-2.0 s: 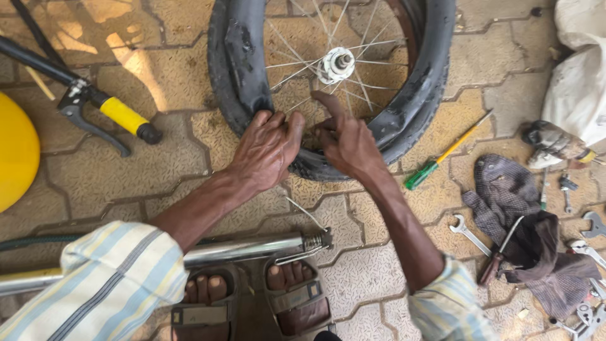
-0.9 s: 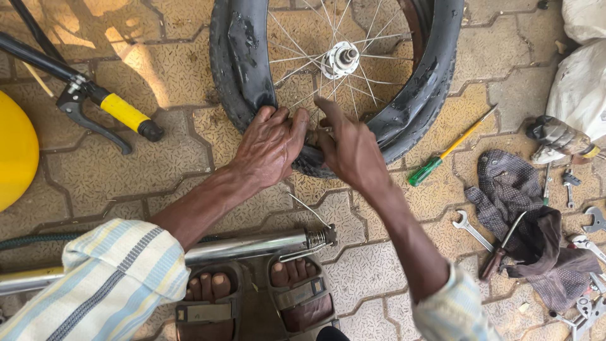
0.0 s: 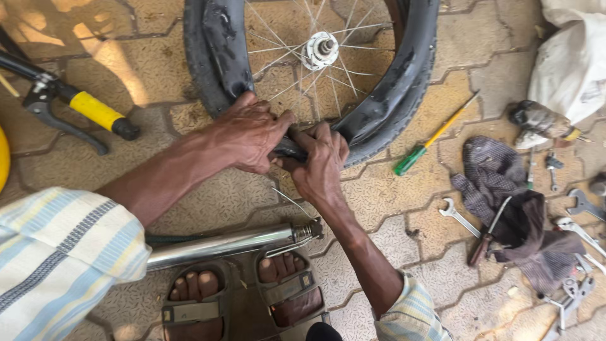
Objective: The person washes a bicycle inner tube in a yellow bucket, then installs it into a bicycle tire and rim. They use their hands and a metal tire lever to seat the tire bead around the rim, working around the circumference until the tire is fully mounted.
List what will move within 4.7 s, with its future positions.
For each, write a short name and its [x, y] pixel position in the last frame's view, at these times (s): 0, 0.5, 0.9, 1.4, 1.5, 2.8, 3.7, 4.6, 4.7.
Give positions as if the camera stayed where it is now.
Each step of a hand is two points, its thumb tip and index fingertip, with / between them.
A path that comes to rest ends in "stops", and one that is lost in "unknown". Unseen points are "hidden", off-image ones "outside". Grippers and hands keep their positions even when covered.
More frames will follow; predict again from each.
small spoked bicycle wheel with black tire: [318, 51] [316, 50] [324, 35] outside outside [296, 37] stops
black rubber inner tube: [407, 64] [406, 63] [407, 58] outside outside [388, 34] [388, 38] [388, 44] [387, 44]
left hand: [258, 167]/[282, 114] [267, 145]/[277, 114] [303, 134]/[324, 106] [382, 33]/[385, 23] [378, 37]/[388, 27] [263, 145]/[273, 107] [270, 147]/[277, 109] [273, 154]/[276, 105] [272, 152]/[277, 106]
right hand: [278, 161]/[290, 134] [282, 152]/[293, 128] [284, 191]/[281, 176] [256, 69]/[251, 73] [253, 64]/[250, 72] [301, 111]/[293, 111] [296, 120]/[291, 120] [297, 115]/[294, 122] [301, 118]/[291, 119]

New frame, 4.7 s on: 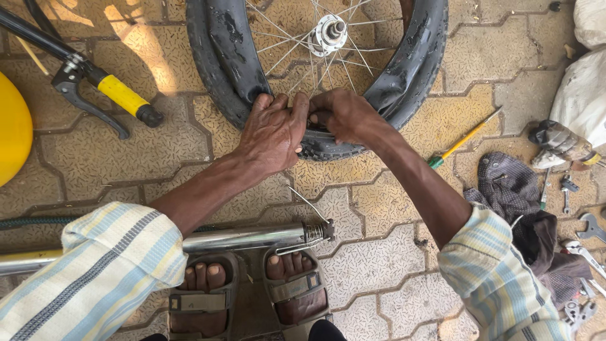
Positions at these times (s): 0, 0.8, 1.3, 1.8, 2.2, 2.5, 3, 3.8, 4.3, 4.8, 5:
left hand: [288, 150]/[298, 105] [289, 149]/[299, 106] [288, 150]/[299, 105] [285, 147]/[297, 105] [286, 148]/[298, 104] [285, 146]/[299, 106] [287, 145]/[300, 101] [288, 150]/[311, 120] [286, 165]/[301, 118] [290, 164]/[306, 121] [294, 159]/[308, 121]
right hand: [321, 119]/[310, 119] [319, 120]/[308, 117] [313, 120]/[311, 121] [309, 116]/[312, 119] [316, 117]/[312, 106] [312, 109]/[310, 96] [313, 107]/[307, 91] [326, 105]/[312, 92] [335, 104]/[324, 100] stops

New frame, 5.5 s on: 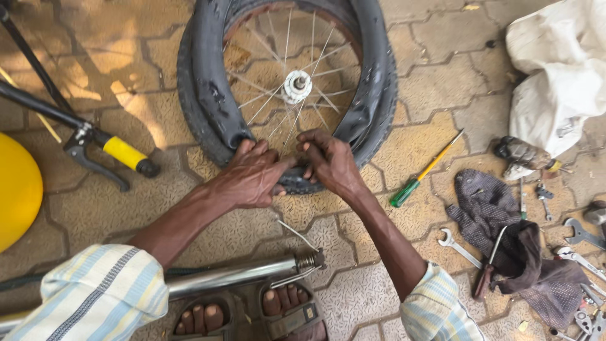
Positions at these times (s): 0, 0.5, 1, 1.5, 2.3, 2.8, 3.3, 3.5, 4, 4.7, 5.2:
small spoked bicycle wheel with black tire: [294, 85] [279, 84] [285, 87] [283, 86] [302, 91] [306, 91] [318, 88] [318, 88] [301, 87] stops
black rubber inner tube: [372, 81] [380, 61] [391, 68] [385, 68] [396, 77] [401, 81] [421, 85] [422, 84] [406, 72] [401, 73] [393, 80]
left hand: [281, 196]/[296, 153] [260, 186]/[264, 127] [264, 173]/[263, 159] [258, 191]/[260, 161] [258, 192]/[264, 185] [242, 177]/[258, 169] [290, 185]/[293, 160] [294, 176]/[304, 157] [287, 188]/[287, 153] [276, 189]/[282, 180] [269, 193]/[280, 187]
right hand: [309, 145]/[302, 140] [336, 158]/[320, 137] [333, 162]/[313, 145] [331, 190]/[313, 158] [327, 194]/[305, 178] [306, 193]/[291, 167] [335, 189]/[323, 163] [360, 177]/[335, 163] [345, 163]/[327, 150] [340, 183]/[326, 167] [334, 195]/[322, 179]

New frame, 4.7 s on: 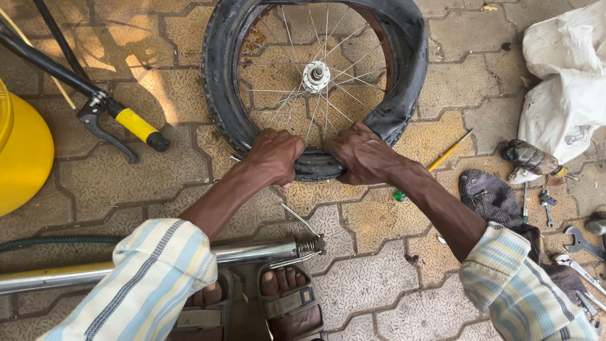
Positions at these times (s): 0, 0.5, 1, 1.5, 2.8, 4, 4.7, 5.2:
small spoked bicycle wheel with black tire: [314, 76] [314, 77] [313, 71] [312, 73] [284, 68] [299, 68] [312, 70] [310, 68]
black rubber inner tube: [415, 66] [406, 73] [401, 63] [400, 67] [375, 57] [376, 66] [384, 71] [383, 84]
left hand: [281, 175]/[288, 166] [274, 178]/[286, 173] [249, 144]/[263, 105] [326, 191]/[326, 138] [266, 167]/[293, 137] [259, 157]/[277, 140] [273, 163]/[278, 159] [248, 159]/[263, 150]
right hand: [345, 173]/[333, 156] [338, 184]/[327, 168] [372, 148]/[349, 139] [360, 144]/[343, 132] [346, 137]/[331, 133] [329, 170]/[321, 143] [328, 185]/[319, 166] [311, 141]/[305, 127]

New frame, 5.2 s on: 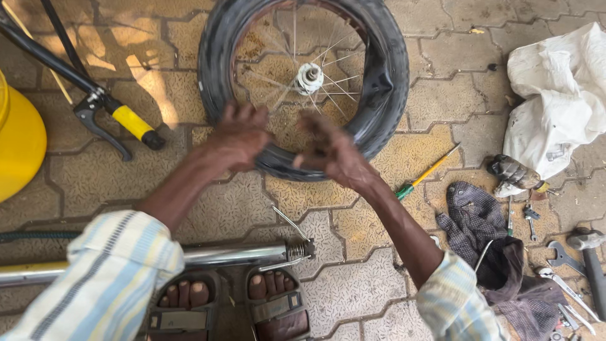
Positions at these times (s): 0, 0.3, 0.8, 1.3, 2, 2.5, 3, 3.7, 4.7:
small spoked bicycle wheel with black tire: [307, 77] [296, 68] [302, 74] [303, 76] stops
black rubber inner tube: [376, 95] [340, 119] [355, 118] [360, 121] hidden hidden hidden hidden hidden
left hand: [242, 162]/[258, 154] [262, 156]/[276, 117] [289, 185]/[289, 146] [270, 172]/[280, 158] [226, 162]/[248, 133] [270, 167]/[283, 145] [274, 182]/[287, 161] [248, 117]/[186, 96] [252, 123]/[197, 94]
right hand: [305, 146]/[300, 133] [327, 154]/[313, 131] [321, 166]/[306, 145] [312, 175]/[313, 154] [314, 183]/[321, 137] [311, 186]/[305, 152] [308, 186]/[302, 165] [335, 163]/[333, 147] [332, 159]/[318, 154]

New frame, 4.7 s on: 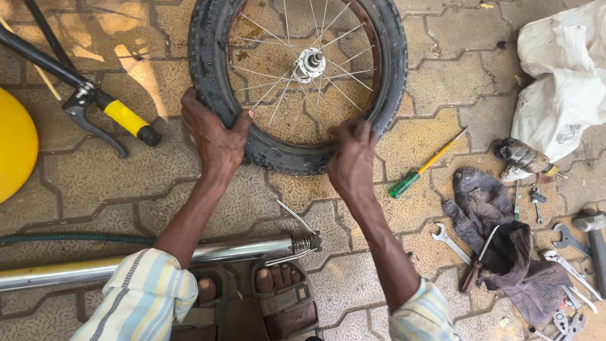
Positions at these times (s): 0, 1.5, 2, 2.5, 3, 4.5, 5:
small spoked bicycle wheel with black tire: [306, 65] [304, 65] [308, 68] [296, 74] [299, 86] [304, 81] [304, 82]
left hand: [251, 113]/[192, 85] [243, 99]/[188, 71] [250, 103]/[210, 94] [223, 102]/[210, 99] [224, 104]/[205, 105] [233, 105]/[222, 102] [228, 103]/[214, 105]
right hand: [335, 148]/[321, 143] [402, 161]/[405, 159] [314, 142]/[312, 127] [251, 159]/[248, 138] [248, 161]/[244, 144] [266, 166]/[270, 147] [261, 170]/[265, 156]

